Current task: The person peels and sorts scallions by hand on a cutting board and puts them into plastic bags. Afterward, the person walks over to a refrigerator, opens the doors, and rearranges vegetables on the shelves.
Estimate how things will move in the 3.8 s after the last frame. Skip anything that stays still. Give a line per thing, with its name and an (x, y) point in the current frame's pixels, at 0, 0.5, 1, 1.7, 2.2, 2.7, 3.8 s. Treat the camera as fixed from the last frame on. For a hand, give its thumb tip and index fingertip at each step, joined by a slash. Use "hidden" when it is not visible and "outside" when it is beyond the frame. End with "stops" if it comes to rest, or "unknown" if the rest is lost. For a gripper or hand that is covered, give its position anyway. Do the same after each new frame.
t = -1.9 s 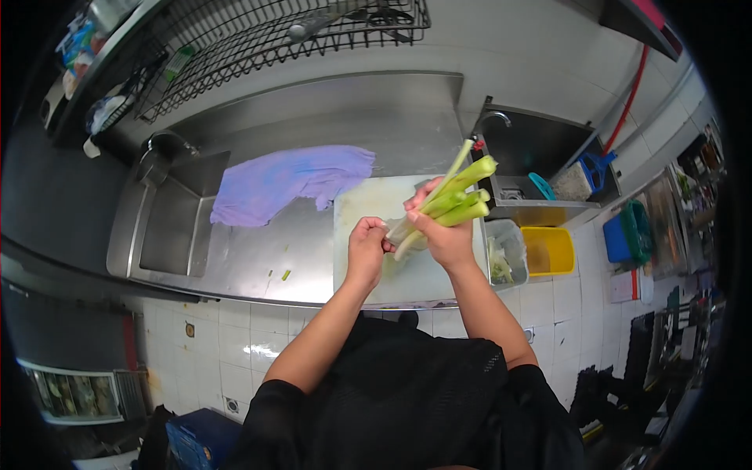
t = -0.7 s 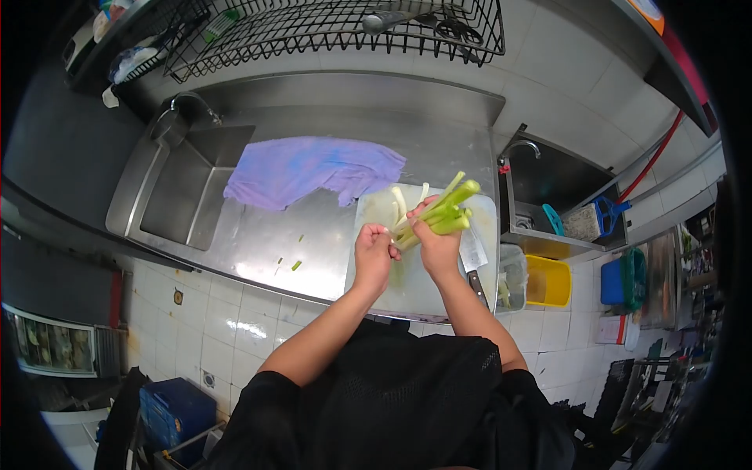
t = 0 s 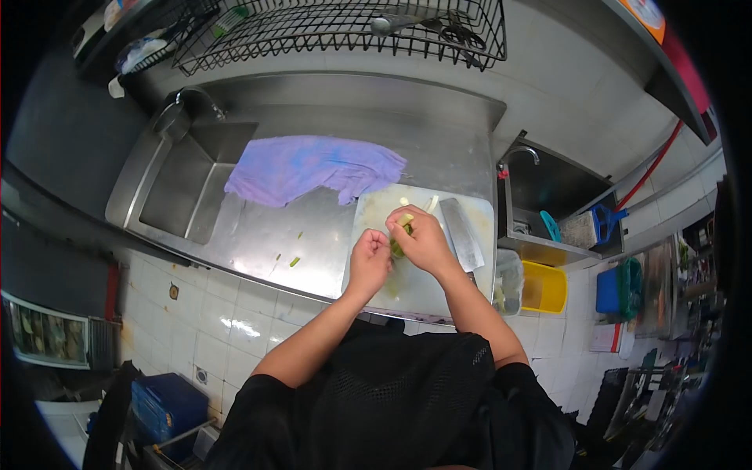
bunch of trimmed scallions: (401, 239) (397, 243) (389, 235) (318, 268) (148, 356) (152, 332) (95, 308)
clear plastic bag: (394, 264) (395, 261) (391, 268) (335, 306) (160, 371) (142, 343) (93, 309)
left hand: (388, 241)/(386, 239) (374, 249)/(374, 244) (373, 265)/(369, 250) (340, 304)/(336, 254) (162, 362)/(146, 343) (153, 341)/(146, 325) (93, 314)/(92, 315)
right hand: (393, 225)/(391, 220) (423, 217)/(417, 201) (405, 257)/(410, 254) (324, 294)/(324, 287) (154, 359)/(152, 353) (137, 314)/(149, 331) (97, 308)/(100, 313)

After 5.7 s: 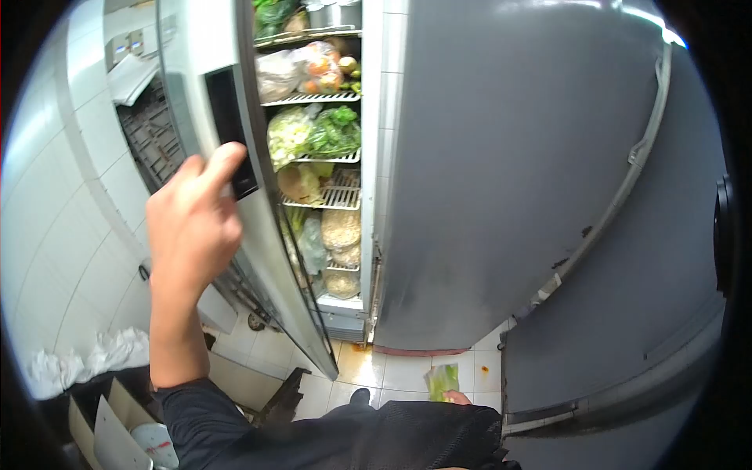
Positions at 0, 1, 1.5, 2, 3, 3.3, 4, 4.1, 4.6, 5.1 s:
bunch of trimmed scallions: (443, 384) (290, 257) (384, 391) hidden hidden hidden (453, 441) (452, 440) (429, 407) (317, 338)
clear plastic bag: (443, 380) (289, 245) (383, 380) hidden hidden hidden (454, 436) (453, 436) (427, 403) (313, 326)
glass refrigerator door: (241, 176) (154, 229) (154, 229) (154, 229) (154, 229) (154, 229) (300, 223) (293, 230) (138, 271) (125, 254)
left hand: (211, 196)/(234, 149) (299, 265)/(301, 251) (325, 377)/(330, 385) (245, 399)/(224, 386) (367, 355)/(353, 349) (359, 219)/(329, 200) (382, 103)/(384, 98) (354, 130)/(359, 115) (69, 299)/(54, 290) (262, 238)/(256, 225)
right hand: (444, 390)/(437, 390) (284, 295)/(314, 251) (386, 398)/(383, 398) outside outside outside (442, 455)/(444, 449) (442, 448)/(442, 442) (433, 418)/(429, 414) (314, 348)/(316, 333)

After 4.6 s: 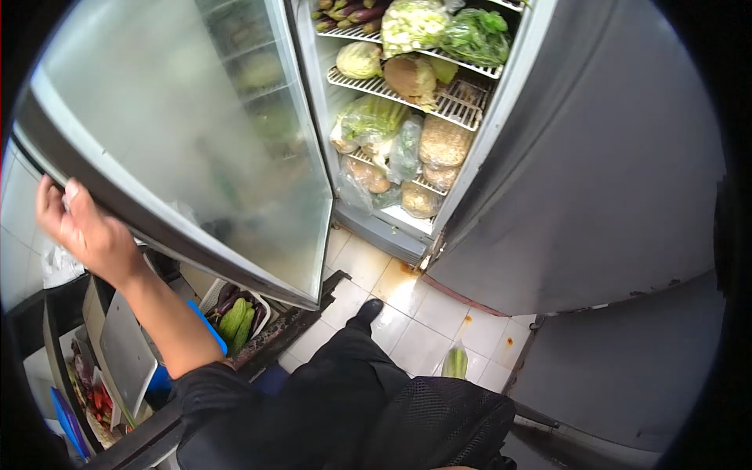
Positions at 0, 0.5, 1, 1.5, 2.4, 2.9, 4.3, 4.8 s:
bunch of trimmed scallions: (455, 364) (381, 257) (354, 167) (363, 136) (364, 129) (363, 127) (346, 116) (346, 116)
clear plastic bag: (455, 360) (380, 241) (350, 154) (360, 124) (365, 120) (363, 120) (345, 119) (345, 119)
glass refrigerator door: (194, 141) (183, 123) stops
left hand: (67, 182)/(52, 172) (349, 127)/(347, 111) (353, 106)/(350, 110) (349, 96)/(349, 97) (354, 93)/(354, 95) (353, 94)/(353, 97) (346, 154)/(332, 135) (316, 344)/(315, 347)
right hand: (453, 378)/(450, 372) (373, 264)/(380, 248) (353, 169)/(353, 164) (365, 131)/(352, 135) (370, 119)/(356, 116) (368, 108)/(361, 109) (402, 249)/(411, 243) (411, 274)/(406, 266)

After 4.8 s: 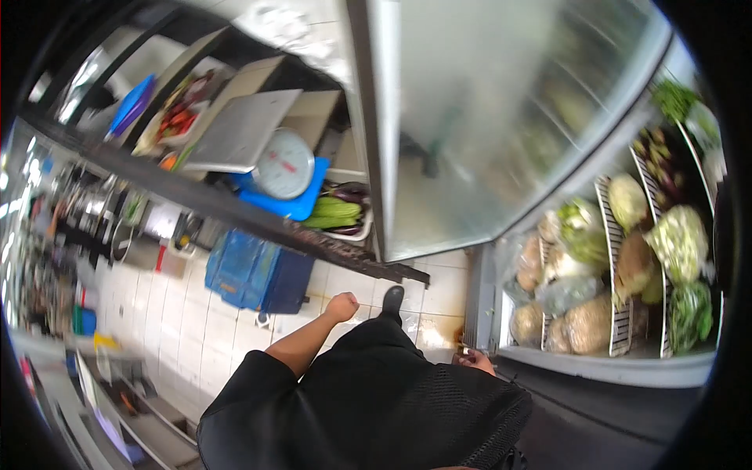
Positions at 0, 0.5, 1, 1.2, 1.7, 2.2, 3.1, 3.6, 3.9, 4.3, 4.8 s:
glass refrigerator door: (499, 123) (536, 167) (519, 154) (511, 154) (521, 123) (490, 50) (518, 16) (509, 14) (522, 24) stops
left hand: (356, 301)/(352, 301) (326, 299)/(324, 301) (352, 266)/(349, 264) (350, 233)/(348, 239) (341, 201)/(349, 213) (333, 203)/(343, 232) (492, 138)/(494, 137) (530, 155)/(534, 147) (616, 216)/(634, 194) (628, 218)/(639, 210) (639, 228)/(652, 218)
right hand: (459, 356)/(464, 348) (394, 278)/(437, 237) (399, 226)/(422, 188) (394, 214)/(415, 176) (401, 178)/(423, 145) (436, 161)/(468, 128) (692, 233)/(710, 236) (627, 236)/(633, 226) (623, 257)/(650, 264) (627, 261)/(649, 264) (646, 228)/(662, 229)

